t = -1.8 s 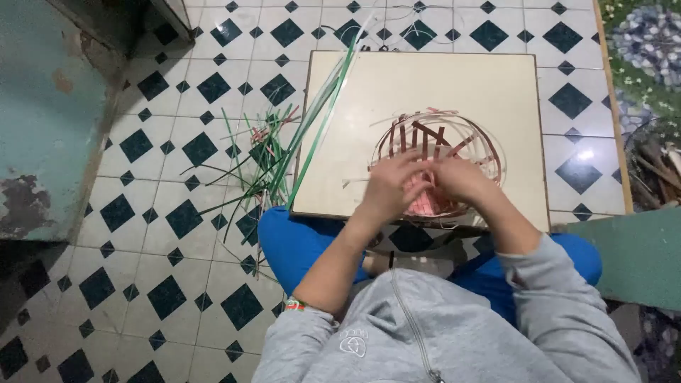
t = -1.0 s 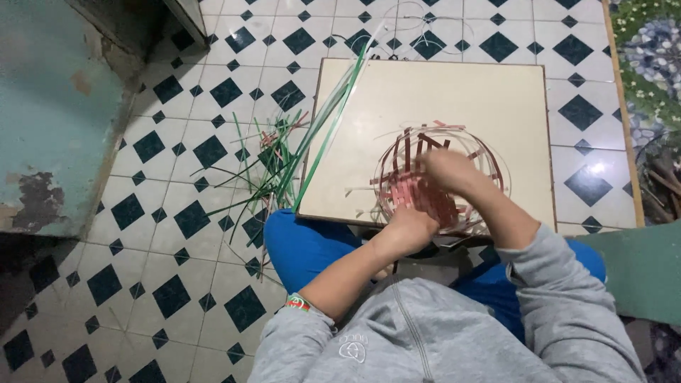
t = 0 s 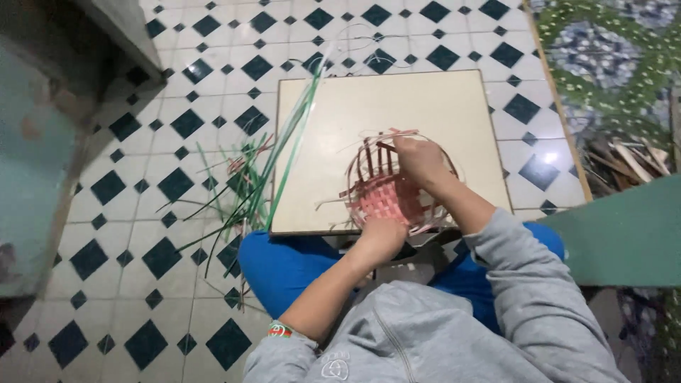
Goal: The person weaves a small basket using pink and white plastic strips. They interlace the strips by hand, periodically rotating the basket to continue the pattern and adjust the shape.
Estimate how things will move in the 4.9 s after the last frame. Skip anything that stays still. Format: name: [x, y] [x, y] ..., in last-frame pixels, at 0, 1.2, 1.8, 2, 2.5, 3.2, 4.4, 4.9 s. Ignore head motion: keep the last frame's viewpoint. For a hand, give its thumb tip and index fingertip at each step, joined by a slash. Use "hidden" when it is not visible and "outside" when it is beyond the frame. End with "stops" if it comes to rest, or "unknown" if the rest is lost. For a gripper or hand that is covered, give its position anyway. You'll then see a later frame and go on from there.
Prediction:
pink and white woven basket: [400, 183] [398, 178] [387, 161] [384, 170] [389, 164] [395, 181] [394, 194] [393, 195]
left hand: [397, 232]/[395, 237] [387, 156]/[372, 127] [360, 203]/[328, 172] [349, 210]/[318, 186] [325, 162]/[319, 163] [359, 191]/[330, 170] [350, 207]/[321, 187] [402, 212]/[400, 214]
right hand: [404, 149]/[400, 148] [445, 214]/[469, 194] [435, 176]/[459, 145] [434, 171]/[444, 150] [430, 174]/[444, 155] [447, 172]/[448, 156] [467, 177]/[475, 164] [409, 161]/[408, 156]

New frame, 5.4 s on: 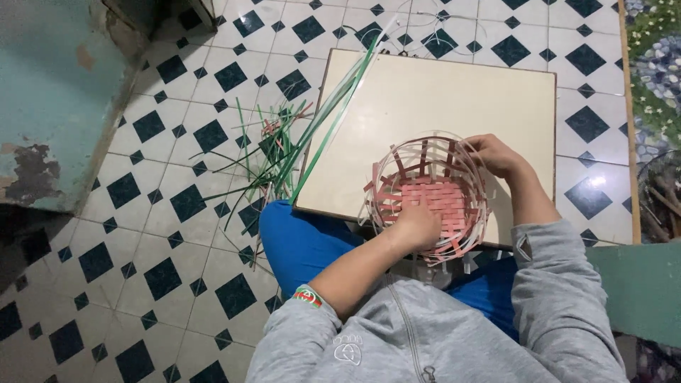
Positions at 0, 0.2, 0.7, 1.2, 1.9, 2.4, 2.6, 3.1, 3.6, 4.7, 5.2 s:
left hand: [437, 224]/[432, 222] [434, 223]/[428, 223] [436, 223]/[433, 222] [438, 225]/[435, 219] [437, 234]/[435, 221] [435, 230]/[432, 220] [436, 229]/[433, 219] [434, 228]/[434, 218] [434, 226]/[433, 217] [436, 227]/[434, 219] [452, 249]/[460, 210]
right hand: [450, 162]/[451, 156] [457, 161]/[457, 160] [466, 161]/[467, 159] [470, 166]/[468, 162] [461, 164]/[460, 166] [462, 141]/[447, 139] [462, 140]/[451, 143] [475, 120]/[445, 123] [457, 134]/[443, 132] [440, 143]/[438, 124] [519, 190]/[519, 181]

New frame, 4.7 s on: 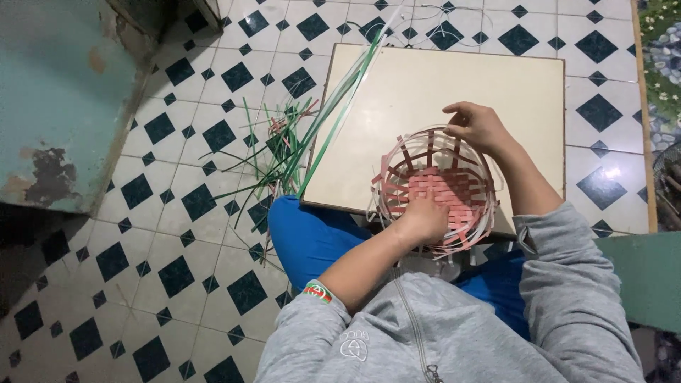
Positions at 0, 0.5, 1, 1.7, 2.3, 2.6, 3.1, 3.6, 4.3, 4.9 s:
pink and white woven basket: [435, 188] [438, 188] [440, 170] [435, 172] stops
left hand: [445, 216]/[442, 209] [462, 238]/[469, 198] [407, 165]/[389, 136] [439, 208]/[439, 202] [445, 214]/[447, 198] [438, 216]/[443, 202] [435, 219]/[438, 204] stops
right hand: [447, 133]/[444, 113] [530, 176]/[529, 168] [488, 202]/[507, 181] [482, 143]/[484, 129] [470, 146]/[469, 134] [477, 137]/[479, 120] [491, 149]/[494, 138] [528, 203]/[529, 195] [522, 208]/[530, 198] [534, 205]/[535, 200]

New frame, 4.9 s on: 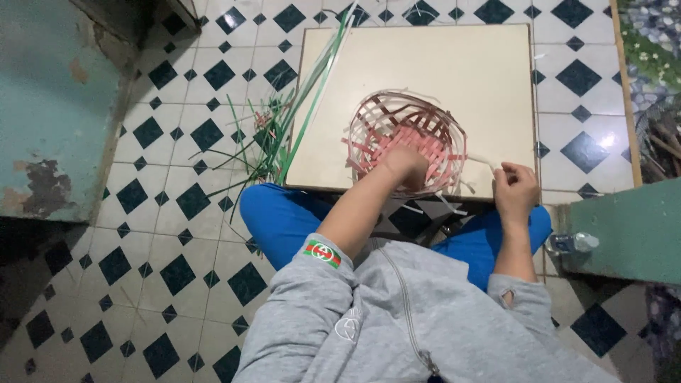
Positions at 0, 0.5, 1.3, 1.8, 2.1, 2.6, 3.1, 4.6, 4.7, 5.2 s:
pink and white woven basket: [408, 145] [410, 145] [408, 143] [410, 145] [412, 148] [416, 152] [406, 152] [409, 115] stops
small cream-topped table: [415, 109] [415, 109] [415, 109] [415, 109] [415, 109] [415, 109] [415, 109] [415, 111] [414, 112] [419, 95]
long green and white plastic strips: [320, 72] [320, 72] [320, 72] [320, 72] [320, 72] [320, 72] [320, 72] [328, 65] [326, 65] [320, 56]
left hand: [417, 192]/[416, 180] [416, 187]/[416, 180] [415, 188]/[416, 181] [414, 190]/[416, 184] [414, 192]/[418, 184] [417, 195]/[420, 186] [422, 166]/[430, 146] [309, 100]/[293, 86] [301, 104]/[284, 89] [311, 110]/[291, 110]
right hand: [504, 168]/[504, 163] [499, 175]/[497, 172] [497, 177]/[496, 175] [496, 177]/[491, 178] [493, 180]/[488, 180] [493, 180]/[488, 179] [491, 158]/[495, 148] [520, 146]/[525, 153] [520, 144]/[521, 151] [532, 125]/[529, 135]

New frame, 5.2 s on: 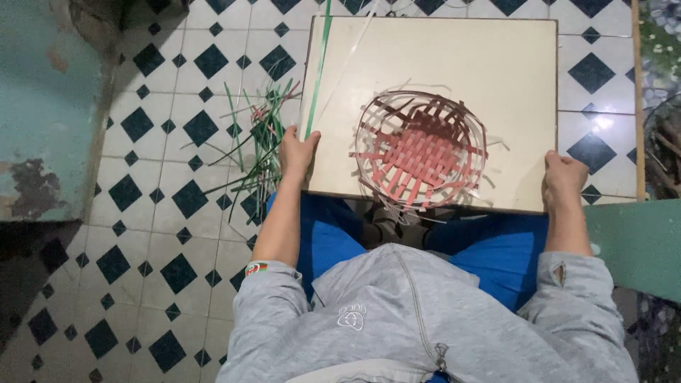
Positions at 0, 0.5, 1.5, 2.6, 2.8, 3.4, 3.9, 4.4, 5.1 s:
small cream-topped table: [431, 111] [432, 101] [435, 98] [436, 98] [436, 98] [439, 92] [432, 86] [431, 96] [430, 101]
long green and white plastic strips: [325, 66] [320, 72] [321, 66] [321, 52] [323, 54] [327, 51] [318, 53] [316, 70] [318, 104]
left hand: [317, 131]/[295, 127] [321, 122]/[304, 116] [320, 116]/[300, 110] [310, 113]/[301, 111] [313, 112]/[300, 110] [312, 112]/[305, 112] [308, 111]/[300, 108] [310, 112]/[294, 105] [373, 149]/[351, 126]
right hand: [550, 152]/[547, 162] [546, 143]/[549, 148] [544, 145]/[544, 154] [544, 137]/[551, 134] [546, 138]/[553, 132] [548, 140]/[555, 132] [548, 131]/[549, 131] [546, 133]/[553, 130] [494, 141]/[505, 123]

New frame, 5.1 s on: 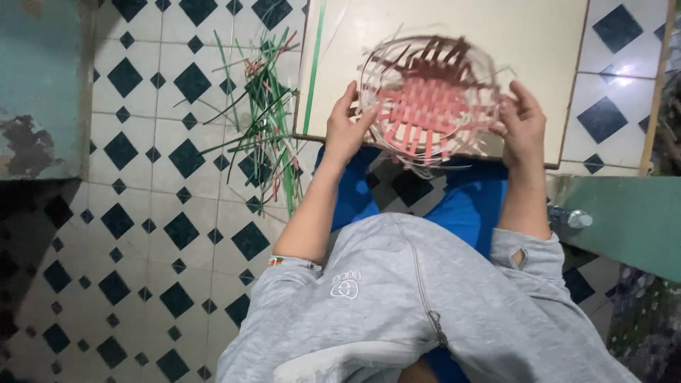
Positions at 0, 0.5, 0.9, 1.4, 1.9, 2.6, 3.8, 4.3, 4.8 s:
pink and white woven basket: [430, 100] [430, 96] [425, 106] [428, 107] [434, 114] [443, 105] [439, 94] [441, 110] [436, 113]
left hand: [374, 107]/[351, 81] [442, 129]/[443, 92] [450, 139]/[441, 107] [439, 143]/[446, 111] [370, 105]/[365, 77] [371, 118]/[358, 105] [438, 127]/[436, 107] [441, 144]/[440, 122] [439, 143]/[440, 120]
right hand: [504, 101]/[518, 82] [523, 103]/[501, 96] [518, 105]/[494, 93] [508, 93]/[504, 83] [529, 137]/[505, 117] [546, 168]/[530, 144] [492, 119]/[506, 86] [492, 67]/[488, 56] [477, 69]/[469, 60]

